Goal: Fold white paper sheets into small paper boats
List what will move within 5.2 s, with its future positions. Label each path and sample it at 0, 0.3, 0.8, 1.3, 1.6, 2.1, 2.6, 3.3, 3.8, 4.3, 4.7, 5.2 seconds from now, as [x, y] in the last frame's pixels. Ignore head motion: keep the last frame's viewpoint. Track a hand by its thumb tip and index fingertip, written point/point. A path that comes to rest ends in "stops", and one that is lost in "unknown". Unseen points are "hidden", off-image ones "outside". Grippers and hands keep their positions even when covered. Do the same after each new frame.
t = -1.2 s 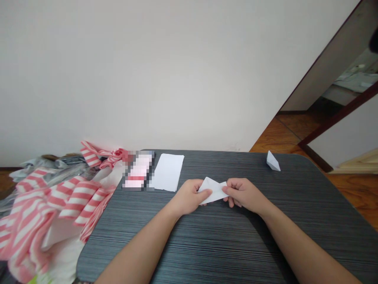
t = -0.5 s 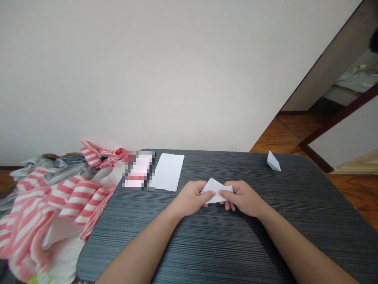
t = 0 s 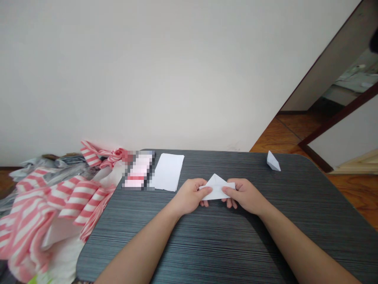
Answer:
folded white paper: [217, 189] [217, 188] [217, 187] [216, 185] [215, 183] [214, 181] [214, 173] [211, 183] [212, 189] stops
left hand: [212, 188]/[211, 196] [212, 187]/[212, 195] [212, 186]/[211, 194] [209, 183]/[210, 189] [208, 180]/[209, 185] [205, 178]/[207, 183] [209, 181]/[210, 180] [208, 186]/[214, 185] [212, 189]/[213, 191] [212, 190]/[213, 191] [210, 187]/[212, 186] [211, 189]/[212, 189]
right hand: [222, 189]/[224, 198] [222, 188]/[225, 198] [222, 187]/[225, 197] [223, 186]/[225, 196] [225, 184]/[225, 194] [227, 181]/[226, 191] [227, 178]/[222, 182] [224, 184]/[218, 177] [222, 186]/[221, 186] [221, 188]/[221, 189] [228, 186]/[219, 183] [221, 199]/[214, 195]

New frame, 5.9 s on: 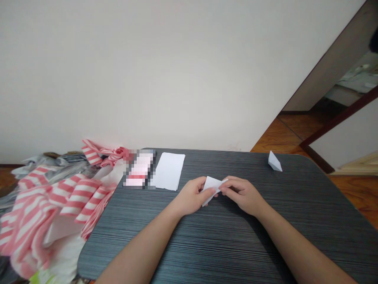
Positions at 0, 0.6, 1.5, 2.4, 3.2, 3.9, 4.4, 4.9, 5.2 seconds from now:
folded white paper: [212, 188] [214, 185] [215, 186] [215, 185] [216, 186] [218, 185] [219, 182] stops
left hand: [216, 191]/[217, 191] [214, 192]/[218, 191] [216, 192]/[219, 193] [215, 193]/[218, 197] [216, 193]/[219, 198] [217, 194]/[220, 200] [216, 192]/[217, 198] [215, 189]/[214, 198] [215, 189]/[215, 196]
right hand: [223, 189]/[219, 193] [224, 186]/[223, 192] [223, 187]/[220, 179] [221, 188]/[222, 196] [220, 190]/[221, 197] [220, 191]/[222, 198] [222, 188]/[224, 196] [223, 185]/[226, 192] [224, 185]/[227, 192]

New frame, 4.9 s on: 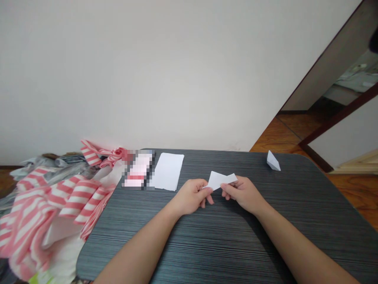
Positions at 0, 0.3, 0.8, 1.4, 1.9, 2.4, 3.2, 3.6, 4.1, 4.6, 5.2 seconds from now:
folded white paper: [219, 180] [220, 180] [217, 182] [214, 185] [212, 185] [213, 184] [211, 185] [211, 186] [212, 185] stops
left hand: [213, 189]/[212, 197] [213, 188]/[213, 195] [215, 190]/[215, 195] [214, 191]/[215, 197] [212, 189]/[213, 198] [213, 188]/[211, 184] [212, 187]/[213, 190] [213, 188]/[214, 192] [212, 187]/[214, 191] stops
right hand: [222, 185]/[225, 192] [222, 185]/[225, 191] [220, 187]/[223, 194] [220, 188]/[223, 197] [222, 185]/[226, 195] [222, 183]/[226, 193] [224, 185]/[225, 179] [223, 184]/[220, 186] [225, 182]/[222, 187] [224, 185]/[219, 184] [222, 187]/[217, 186]

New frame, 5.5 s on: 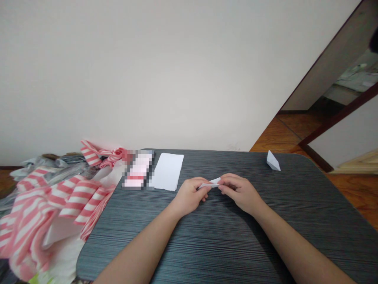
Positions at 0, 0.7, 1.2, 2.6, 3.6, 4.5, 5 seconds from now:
folded white paper: [210, 184] [211, 185] [209, 187] [210, 189] [209, 192] [207, 195] [207, 196]
right hand: [221, 187]/[219, 190] [222, 185]/[223, 194] [219, 189]/[217, 193] [219, 190]/[220, 196] [219, 190]/[221, 198] [220, 191]/[215, 190] [221, 190]/[216, 193]

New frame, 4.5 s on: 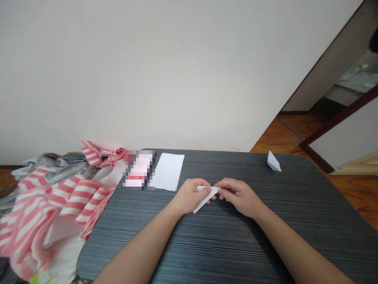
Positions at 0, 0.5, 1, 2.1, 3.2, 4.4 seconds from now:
folded white paper: [207, 196] [207, 196] [207, 196] [206, 203] [205, 204] [207, 198]
left hand: [213, 188]/[214, 192] [213, 189]/[214, 192] [213, 188]/[215, 193] [214, 192]/[216, 199] [215, 193]/[217, 200] [208, 180]/[212, 190]
right hand: [220, 191]/[215, 190] [221, 190]/[216, 193] [222, 190]/[216, 195] [218, 192]/[219, 200] [219, 192]/[219, 201] [221, 188]/[222, 193]

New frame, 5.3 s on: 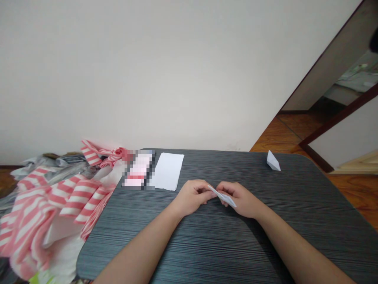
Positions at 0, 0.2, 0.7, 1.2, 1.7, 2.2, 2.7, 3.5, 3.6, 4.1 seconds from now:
folded white paper: [221, 196] [217, 183] [215, 184] [211, 184] stops
left hand: [216, 194]/[216, 196] [214, 192]/[212, 196] [212, 191]/[213, 191] [212, 189]/[213, 188] [210, 186]/[212, 186] [211, 186]/[216, 186] [211, 186]/[216, 185] [213, 190]/[218, 190] stops
right hand: [219, 195]/[220, 201] [220, 191]/[219, 198] [225, 181]/[221, 175] [223, 185]/[218, 180] [223, 185]/[223, 180] [223, 185]/[222, 181] [223, 185]/[222, 188] [223, 185]/[223, 192] [224, 185]/[224, 191] [223, 185]/[218, 185]

